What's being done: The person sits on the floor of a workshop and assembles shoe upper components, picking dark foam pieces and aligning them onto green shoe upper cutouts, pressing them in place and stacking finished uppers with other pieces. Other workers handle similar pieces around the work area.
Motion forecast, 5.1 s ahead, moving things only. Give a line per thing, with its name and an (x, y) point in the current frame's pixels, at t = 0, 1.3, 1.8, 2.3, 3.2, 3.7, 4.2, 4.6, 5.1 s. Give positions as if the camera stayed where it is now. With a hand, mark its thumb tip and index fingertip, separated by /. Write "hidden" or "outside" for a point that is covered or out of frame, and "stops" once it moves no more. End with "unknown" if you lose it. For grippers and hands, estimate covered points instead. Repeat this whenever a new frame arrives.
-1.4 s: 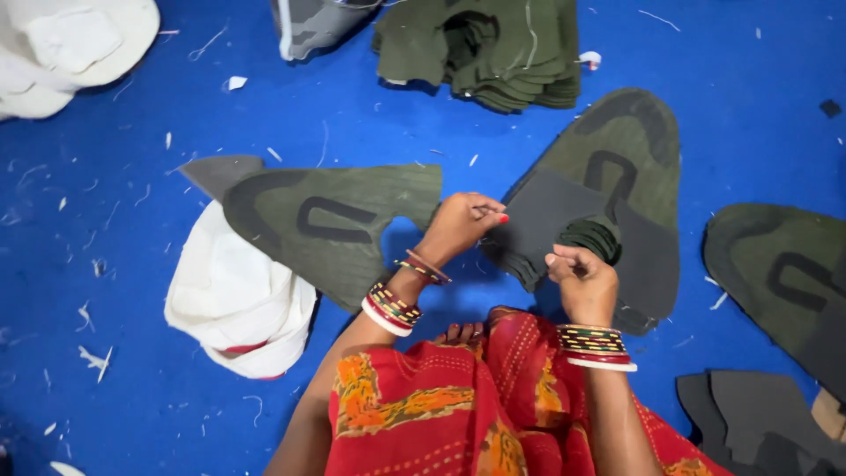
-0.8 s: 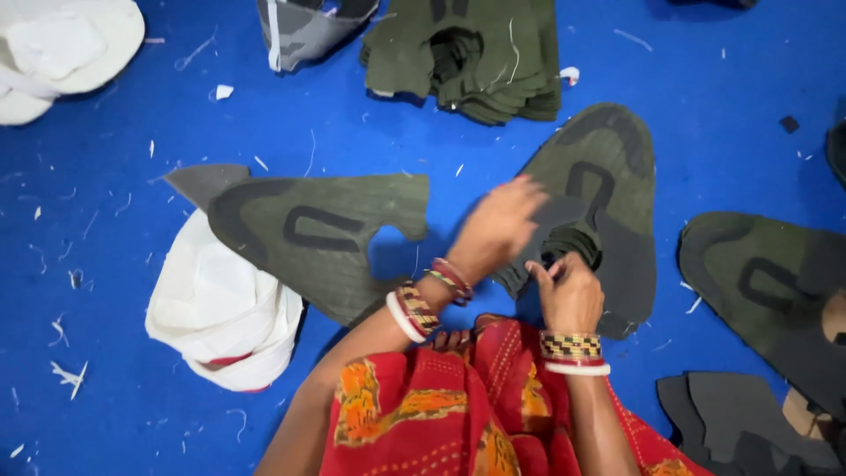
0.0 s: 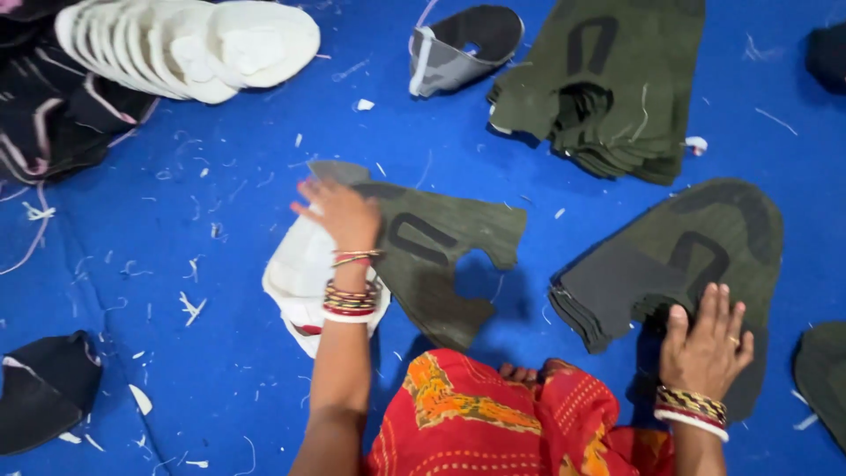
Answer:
green shoe upper cutout: (430, 245) (533, 243) (702, 257) (704, 288) (708, 340) (734, 278) (745, 266) stops
green shoe upper cutout: hidden hidden (413, 190) (441, 222) (425, 207) stops
left hand: (377, 200)/(336, 174) (523, 271)/(544, 253) (334, 173)/(313, 148) (393, 176)/(343, 163) (698, 273)/(711, 266) (678, 265)/(688, 216) (612, 213)/(633, 221) (598, 250)/(610, 250) (710, 376)/(725, 350)
right hand: (676, 308)/(714, 285) (553, 274)/(562, 263) outside unknown

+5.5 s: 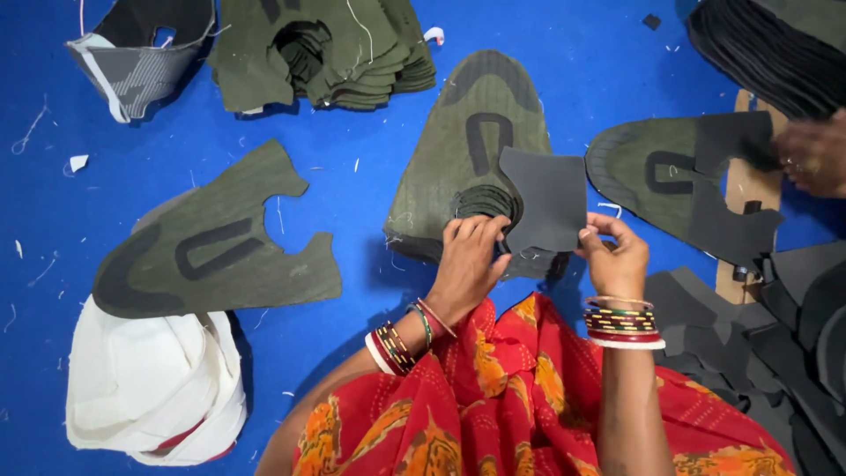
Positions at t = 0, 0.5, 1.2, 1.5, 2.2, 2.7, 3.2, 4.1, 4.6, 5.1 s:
dark grey foam piece: (545, 201) (539, 203) (534, 205) (522, 198) (544, 214) stops
dark grey foam piece: hidden hidden hidden hidden (684, 302) (710, 246) (442, 190) (440, 203) (433, 206) (401, 223)
left hand: (508, 260)/(509, 222) (510, 258)/(512, 224) (509, 257)/(510, 241) (512, 267)/(510, 244) (463, 234)/(468, 220) (443, 225)/(445, 205) (407, 204)/(405, 191) (406, 204)/(403, 193) (403, 205)/(401, 196) (483, 211)/(476, 169)
right hand: (585, 230)/(585, 218) (577, 233)/(578, 220) (574, 232)/(580, 218) (541, 206)/(559, 175) (637, 307)/(683, 311) (654, 291)/(674, 293) (466, 233)/(465, 222) (464, 238)/(465, 230) (461, 237)/(466, 238) (452, 269)/(458, 261)

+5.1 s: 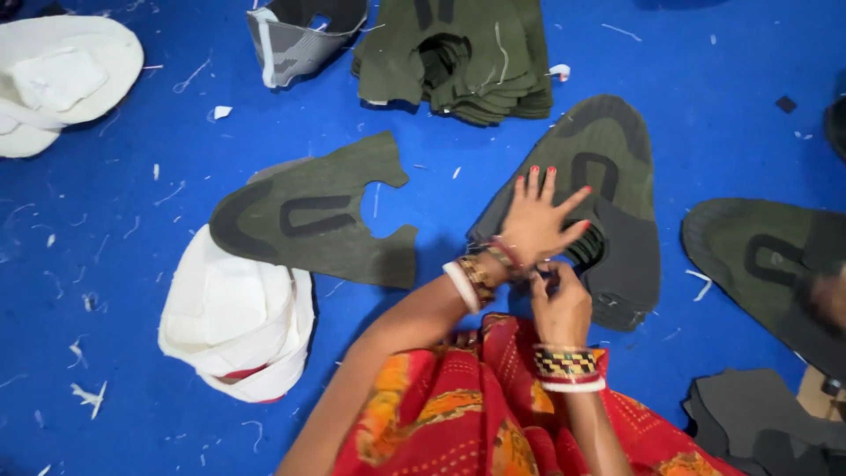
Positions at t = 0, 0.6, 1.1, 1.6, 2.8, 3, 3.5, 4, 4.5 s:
green shoe upper cutout: (317, 216) (327, 210) (398, 184) (447, 191) (800, 340) (806, 267) (609, 278) (680, 146) (614, 157)
dark grey foam piece: (509, 212) (532, 219) (532, 219) (532, 219) (532, 219) hidden hidden hidden hidden
left hand: (582, 228)/(587, 187) (273, 192)/(213, 186) (404, 225)/(387, 185) (477, 258)/(461, 232) (328, 186)/(240, 164) (575, 333)/(585, 190) (584, 280)/(605, 235) (576, 174)/(584, 111) (526, 183)/(538, 174)
right hand: (535, 274)/(543, 268) (556, 312)/(562, 302) (462, 239)/(449, 222) (494, 247)/(483, 239) outside outside (710, 309)/(682, 300) (717, 216)/(767, 181) (701, 241)/(699, 224)

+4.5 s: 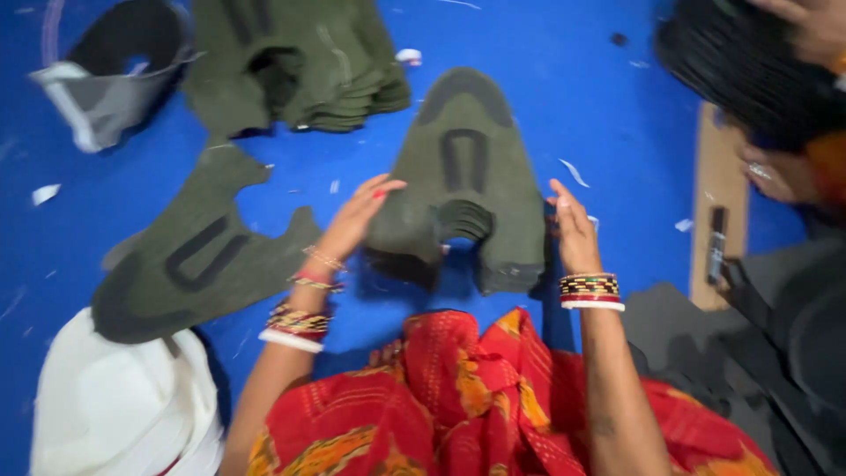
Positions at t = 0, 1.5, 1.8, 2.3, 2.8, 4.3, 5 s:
dark grey foam piece: hidden (531, 209) (509, 209) (506, 211) (511, 211) hidden (505, 238)
dark grey foam piece: hidden hidden hidden hidden hidden (529, 251) (421, 213)
left hand: (384, 200)/(395, 187) (477, 270)/(475, 230) (478, 270)/(474, 229) (480, 268)/(478, 251) (481, 268)/(481, 251) (440, 258)/(451, 245) (384, 216)/(386, 208)
right hand: (559, 204)/(554, 189) (564, 247)/(571, 235) (546, 241)/(552, 230) (543, 242)/(549, 229) (545, 243)/(552, 229) (561, 288)/(551, 268) (447, 251)/(447, 244)

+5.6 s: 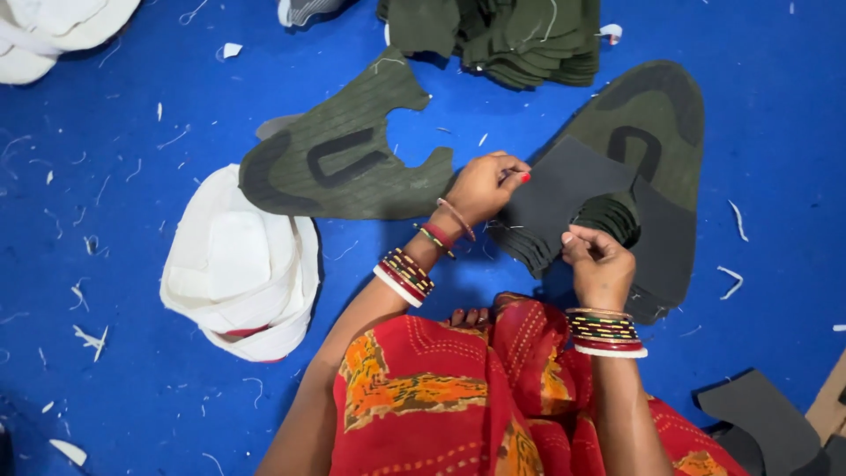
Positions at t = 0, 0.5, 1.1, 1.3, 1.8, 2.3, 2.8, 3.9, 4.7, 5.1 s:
green shoe upper cutout: (346, 156) (346, 156) (346, 156) (349, 157) (396, 142) (653, 184) (726, 130) (659, 152) stops
dark grey foam piece: (562, 189) (562, 200) (538, 198) (538, 198) (538, 198) hidden hidden hidden hidden hidden
dark grey foam piece: hidden hidden hidden hidden hidden hidden hidden (780, 396) (626, 170) (589, 171)
left hand: (525, 175)/(526, 171) (551, 190)/(560, 155) (516, 239)/(506, 184) (322, 169)/(260, 136) (356, 206)/(364, 164) (514, 151)/(577, 148) (628, 133)/(643, 48) (531, 170)/(541, 154) (565, 185)/(565, 171) (545, 174)/(540, 162)
right hand: (568, 234)/(570, 229) (573, 221)/(592, 223) (598, 201)/(630, 168) (593, 200)/(623, 169) (566, 212)/(610, 143) (733, 213)/(751, 180) (792, 205)/(842, 134) (740, 375)/(816, 395) (626, 230)/(643, 209) (585, 227)/(585, 219)

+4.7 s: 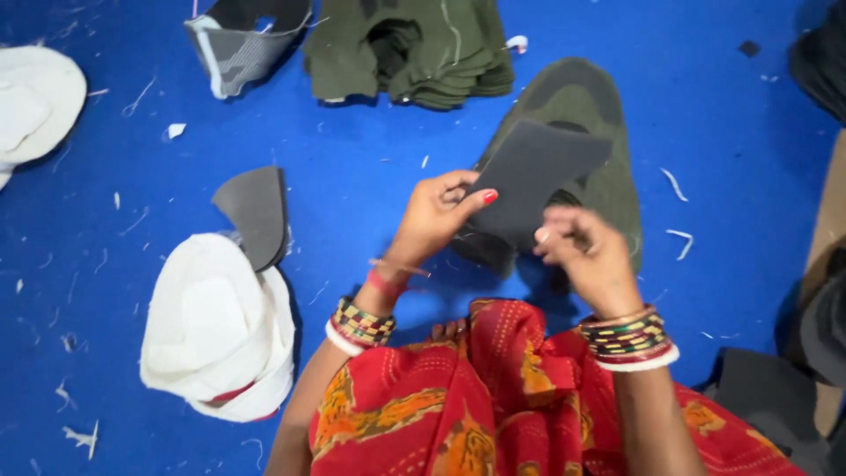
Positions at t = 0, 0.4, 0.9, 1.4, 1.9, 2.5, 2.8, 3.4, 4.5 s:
dark grey foam piece: (535, 176) (517, 180) (514, 186) (511, 185) (504, 190) stops
dark grey foam piece: hidden hidden hidden hidden hidden hidden (648, 322) (629, 221) (621, 219)
left hand: (490, 198)/(490, 185) (478, 191)/(474, 180) (478, 193)/(470, 183) (478, 198)/(470, 184) (585, 201)/(589, 148) (586, 237)/(568, 168) (619, 317)/(617, 252) (572, 283)/(574, 241) (585, 271)/(586, 254)
right hand: (553, 229)/(565, 206) (529, 231)/(528, 223) (529, 229)/(528, 222) (527, 229)/(534, 227) (716, 332)/(717, 337) (738, 395)/(749, 374) (695, 329)/(709, 321) (665, 257)/(673, 244) (645, 247)/(659, 233)

